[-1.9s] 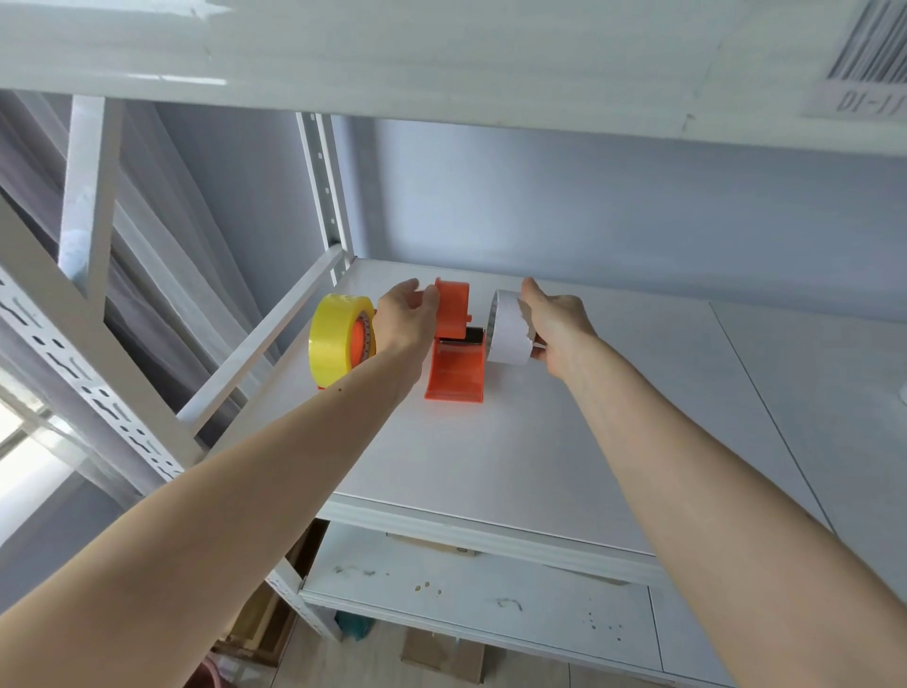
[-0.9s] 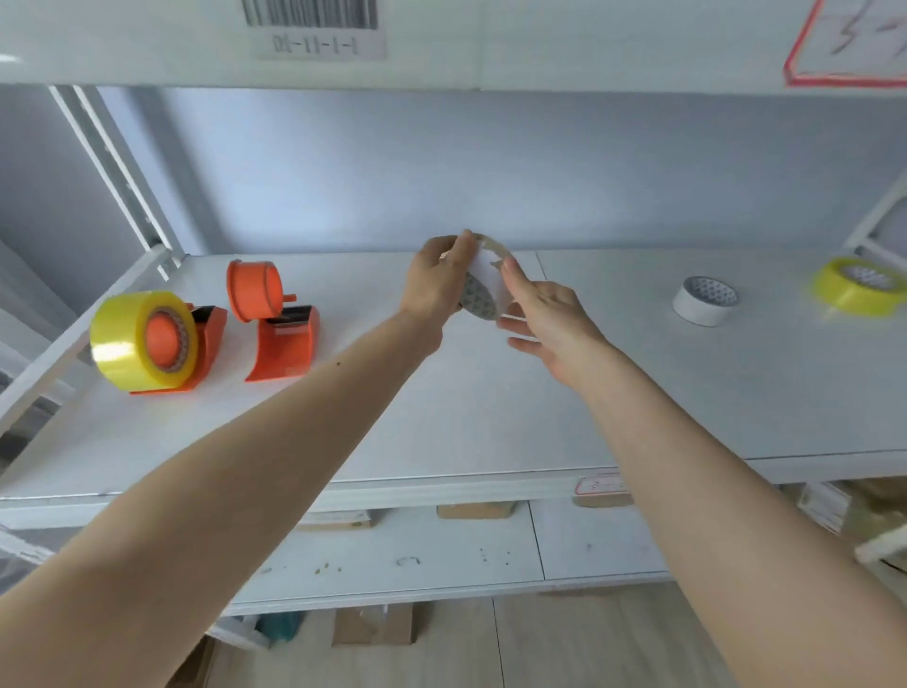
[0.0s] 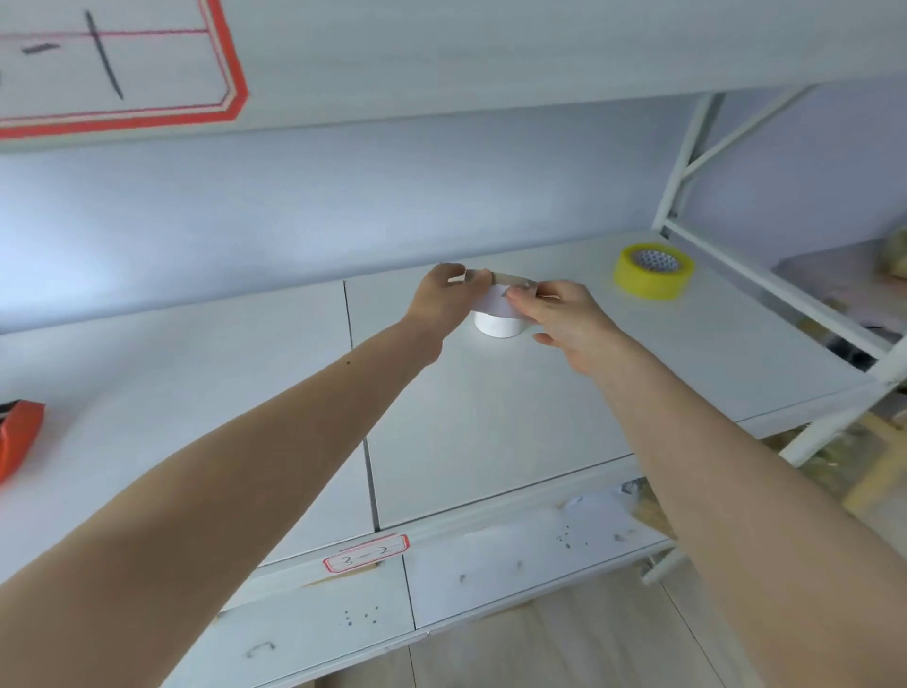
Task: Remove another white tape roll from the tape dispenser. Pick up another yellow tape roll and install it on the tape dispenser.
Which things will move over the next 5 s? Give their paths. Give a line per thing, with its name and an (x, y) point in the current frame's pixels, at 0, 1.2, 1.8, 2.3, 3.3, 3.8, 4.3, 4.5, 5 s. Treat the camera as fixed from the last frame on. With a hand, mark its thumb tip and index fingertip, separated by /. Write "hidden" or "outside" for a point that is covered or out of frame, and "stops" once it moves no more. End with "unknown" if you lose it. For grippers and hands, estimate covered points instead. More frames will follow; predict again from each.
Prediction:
white tape roll: (499, 295) (547, 296) (548, 298) (548, 298) (548, 298) hidden hidden hidden hidden
yellow tape roll: (653, 270) (653, 270) (652, 264) (602, 246) (305, 417) (116, 476) outside outside outside
left hand: (488, 272)/(468, 270) (583, 294)/(572, 300) (601, 270)/(575, 292) (591, 248)/(588, 253) (260, 398)/(277, 403) (35, 464)/(78, 462) outside outside outside
right hand: (509, 291)/(512, 302) (593, 297)/(579, 288) (644, 283)/(652, 278) (606, 214)/(612, 222) (258, 358)/(270, 366) (55, 421)/(57, 451) outside outside outside

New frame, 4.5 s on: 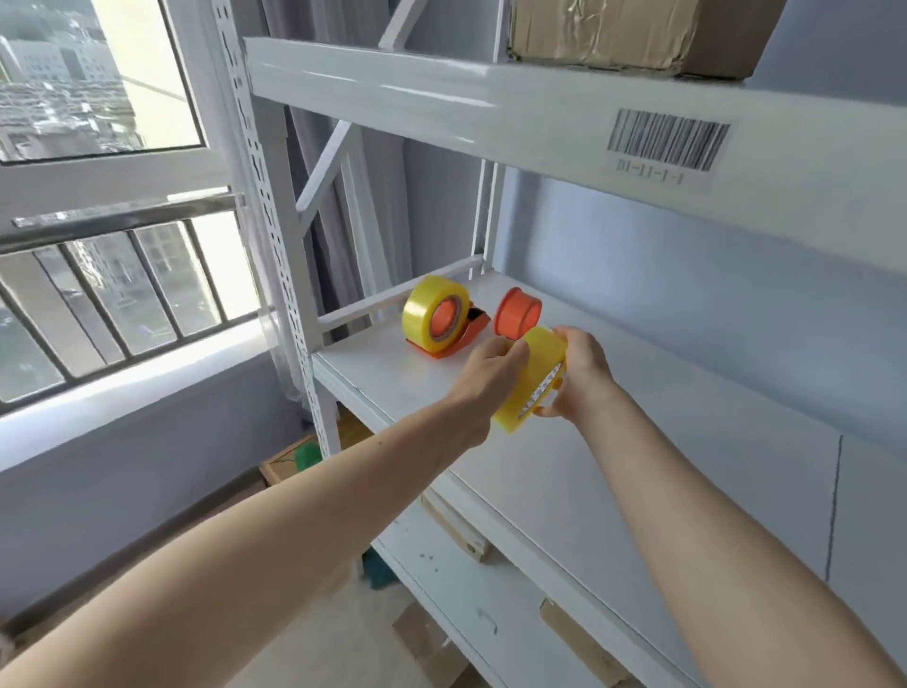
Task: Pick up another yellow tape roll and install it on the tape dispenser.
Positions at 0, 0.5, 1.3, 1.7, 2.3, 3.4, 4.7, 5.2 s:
yellow tape roll: (531, 379) (493, 340) (537, 312) (522, 312) (502, 309) (493, 329) (497, 337) (497, 336)
orange tape dispenser: (516, 319) (516, 319) (516, 319) (508, 355) (506, 368) (509, 378) (520, 378) (521, 378)
left hand: (528, 341)/(532, 358) (498, 311)/(500, 322) (490, 265)/(497, 282) (513, 267)/(528, 286) (527, 276)/(541, 306) (520, 302)/(511, 322) stops
right hand: (548, 340)/(536, 345) (539, 303)/(526, 313) (577, 286)/(572, 302) (555, 284)/(550, 299) (539, 285)/(531, 296) (537, 312)/(529, 325) (548, 317)/(551, 332) (550, 325)/(552, 332)

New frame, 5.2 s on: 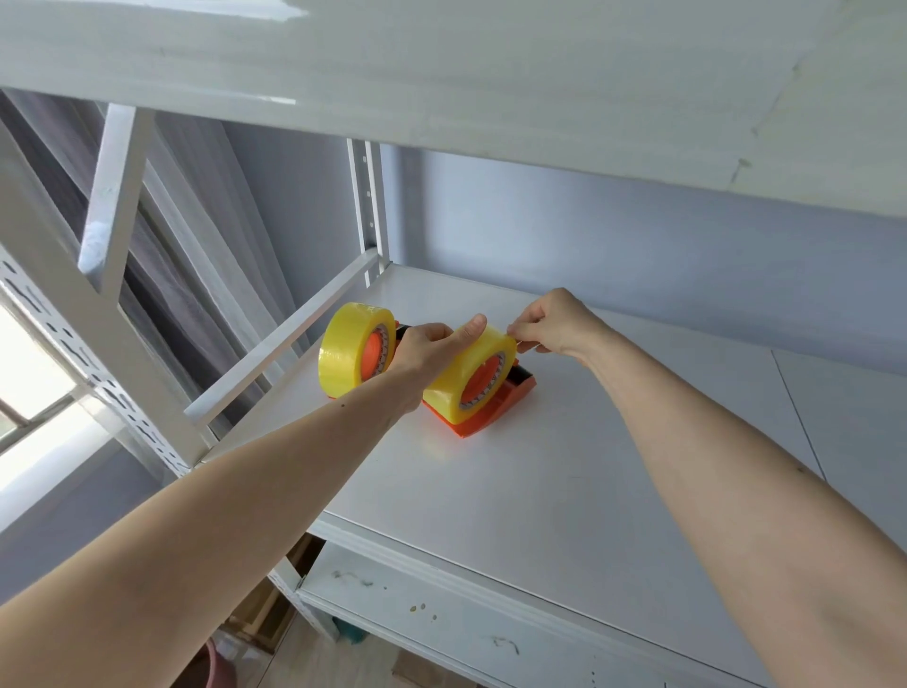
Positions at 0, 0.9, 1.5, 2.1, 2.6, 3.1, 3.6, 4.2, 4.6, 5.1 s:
left hand: (483, 312)/(469, 345) (474, 315)/(471, 341) (475, 314)/(470, 341) (468, 315)/(465, 340) (470, 318)/(469, 345) (470, 323)/(470, 352) (466, 321)/(458, 328) (486, 311)/(460, 346) (477, 316)/(454, 344) (486, 324)/(466, 351)
right hand: (510, 330)/(512, 336) (509, 343)/(511, 342) (515, 339)/(514, 344) (515, 340)/(512, 344) (523, 343)/(518, 350) (527, 343)/(526, 327) (508, 340)/(518, 334) (533, 370)/(527, 360) (523, 390)/(520, 382) (547, 382)/(548, 383)

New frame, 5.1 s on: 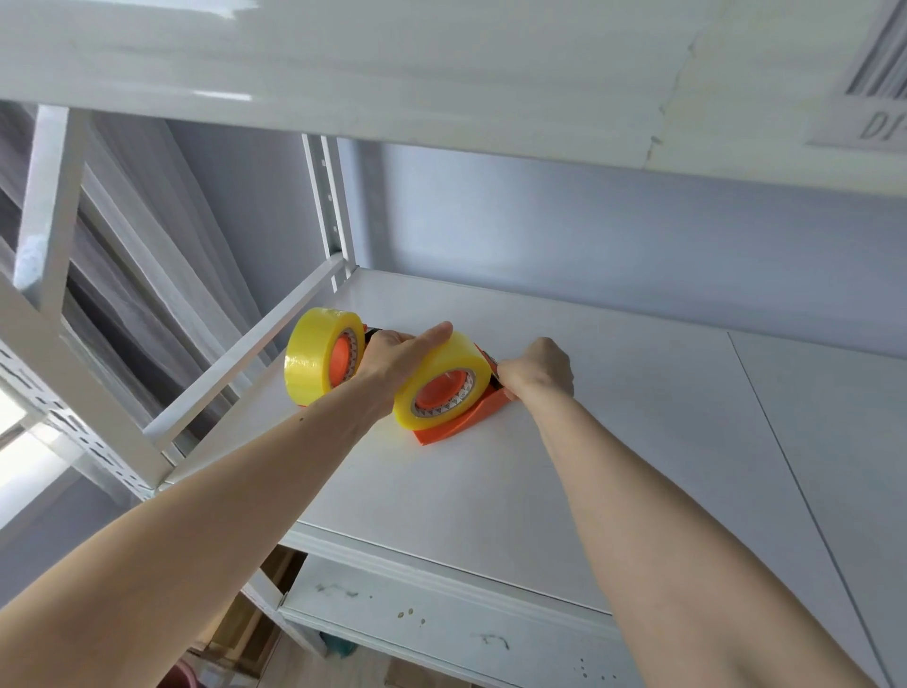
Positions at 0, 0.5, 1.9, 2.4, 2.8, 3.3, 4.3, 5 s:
yellow tape roll: (442, 383) (438, 392) (419, 395) (424, 395) (423, 388) (425, 392) (434, 337) (437, 338)
orange tape dispenser: (466, 404) (464, 411) (460, 408) (463, 402) (465, 386) (465, 396) (472, 337) (472, 338)
left hand: (452, 321)/(435, 350) (465, 323)/(447, 360) (442, 350)/(431, 358) (450, 350)/(434, 360) (436, 337)/(423, 350) (445, 356)/(438, 357) (435, 273)/(430, 302) (440, 267)/(431, 302)
right hand: (517, 376)/(517, 376) (516, 366)/(525, 373) (546, 322)/(544, 326) (551, 328)/(546, 326) (539, 350)/(532, 345) (566, 294)/(566, 277) (481, 387)/(474, 379) (455, 389)/(447, 378)

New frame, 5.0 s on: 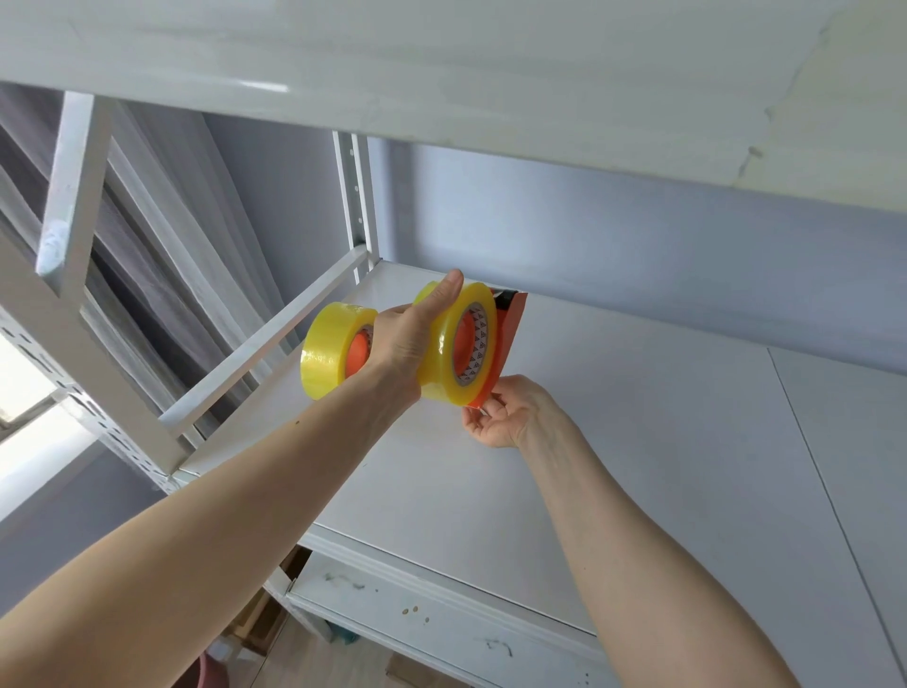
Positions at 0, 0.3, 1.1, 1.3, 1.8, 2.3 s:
yellow tape roll: (458, 343) (450, 344) (456, 364) (439, 363) stops
orange tape dispenser: (495, 345) (483, 350) (433, 364) (415, 362) (437, 384) (434, 384)
left hand: (466, 269)/(454, 305) (462, 265)/(446, 307) (476, 384)/(449, 359) (462, 416)/(428, 355) (459, 400)/(440, 365) (459, 397)/(442, 364)
right hand: (473, 394)/(466, 382) (498, 373)/(469, 377) (443, 397)/(447, 392) (458, 412)/(448, 400) (458, 408)/(441, 395) (456, 408)/(440, 414)

